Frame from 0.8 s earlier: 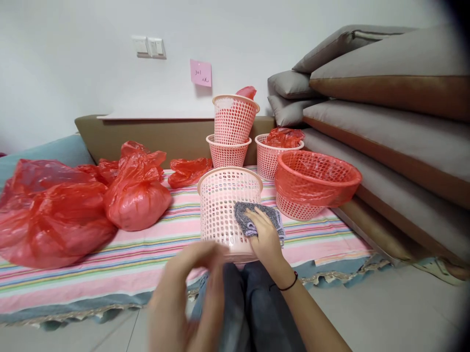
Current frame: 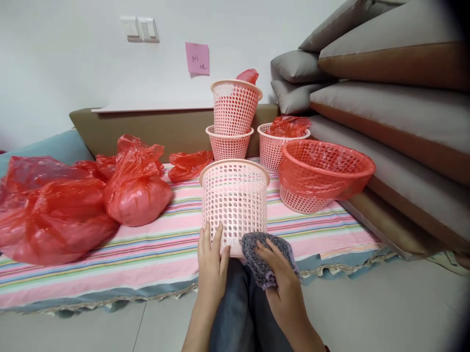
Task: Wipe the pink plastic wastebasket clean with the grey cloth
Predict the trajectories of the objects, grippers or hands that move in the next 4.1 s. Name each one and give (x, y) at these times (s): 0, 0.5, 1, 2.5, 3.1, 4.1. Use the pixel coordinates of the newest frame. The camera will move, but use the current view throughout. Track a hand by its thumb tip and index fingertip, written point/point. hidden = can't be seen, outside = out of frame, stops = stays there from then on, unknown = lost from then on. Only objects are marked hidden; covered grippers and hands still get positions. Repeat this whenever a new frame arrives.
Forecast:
grey cloth: (267, 256) (273, 208) (235, 174) stops
left hand: (225, 244)/(222, 224) (224, 242)/(220, 223) (220, 240)/(217, 222) (226, 247)/(225, 234) stops
right hand: (273, 278)/(255, 249) (282, 222)/(269, 197) (228, 186)/(216, 175) (225, 190)/(215, 179) stops

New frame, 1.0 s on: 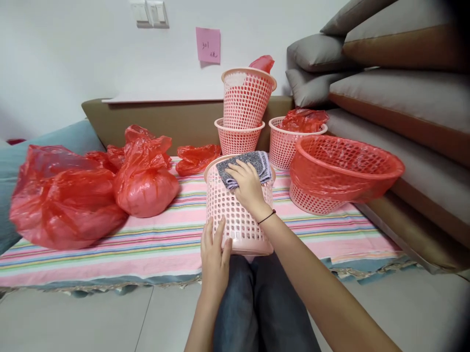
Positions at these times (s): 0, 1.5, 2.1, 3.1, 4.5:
left hand: (226, 238)/(223, 218) (232, 245)/(232, 232) (234, 245)/(232, 234) (230, 247)/(230, 231) (228, 248)/(236, 232)

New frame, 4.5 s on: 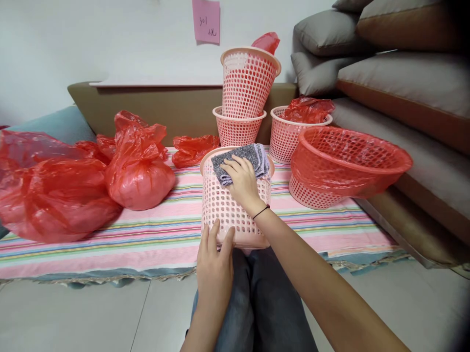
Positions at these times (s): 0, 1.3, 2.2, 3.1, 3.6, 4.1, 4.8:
pink plastic wastebasket: (236, 198) (235, 200) (235, 200) (227, 201) (230, 200) stops
grey cloth: (240, 163) (240, 164) (271, 227) (257, 223) (264, 229) stops
left hand: (225, 245)/(234, 229) (223, 246)/(232, 231) (224, 249)/(234, 232) (212, 249)/(217, 233) (222, 249)/(224, 234) (225, 244)/(223, 232) (226, 243)/(225, 229)
right hand: (231, 179)/(219, 167) (233, 180)/(218, 167) (273, 247)/(260, 220) (261, 241)/(245, 217) (269, 249)/(253, 224) (267, 246)/(252, 223) (265, 243)/(251, 222)

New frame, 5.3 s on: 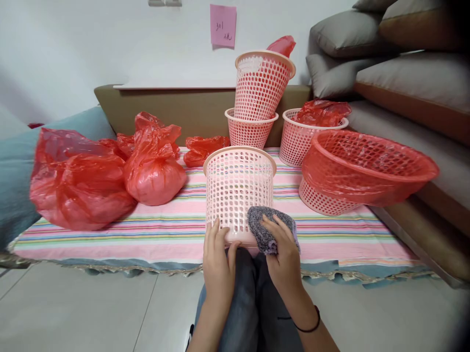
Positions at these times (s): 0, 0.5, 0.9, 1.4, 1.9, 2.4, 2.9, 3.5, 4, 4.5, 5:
left hand: (234, 241)/(230, 229) (234, 242)/(233, 230) (234, 243)/(229, 229) (234, 242)/(233, 230) (228, 227)/(217, 200) (228, 227)/(217, 199) (231, 228)/(218, 199) (230, 231)/(217, 202) (229, 233)/(219, 200) (231, 233)/(220, 200) (233, 233)/(220, 202)

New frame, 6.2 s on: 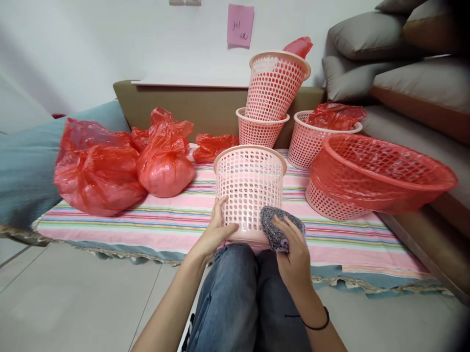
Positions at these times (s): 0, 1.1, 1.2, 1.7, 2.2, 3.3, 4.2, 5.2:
left hand: (237, 225)/(229, 196) (239, 232)/(242, 226) (238, 231)/(242, 227) (238, 232)/(241, 232) (239, 233)/(243, 230) (233, 231)/(237, 227) stops

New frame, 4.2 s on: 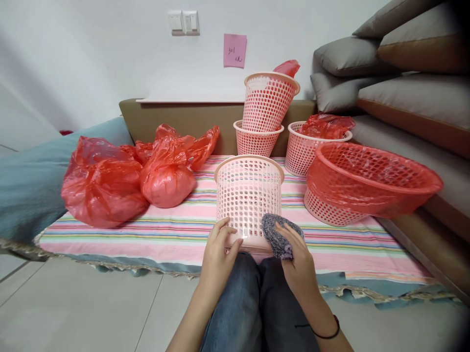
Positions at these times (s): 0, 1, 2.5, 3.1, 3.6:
left hand: (237, 239)/(237, 234) (238, 239)/(237, 235) (249, 242)/(252, 233) (248, 243)/(252, 235) (247, 247)/(251, 231)

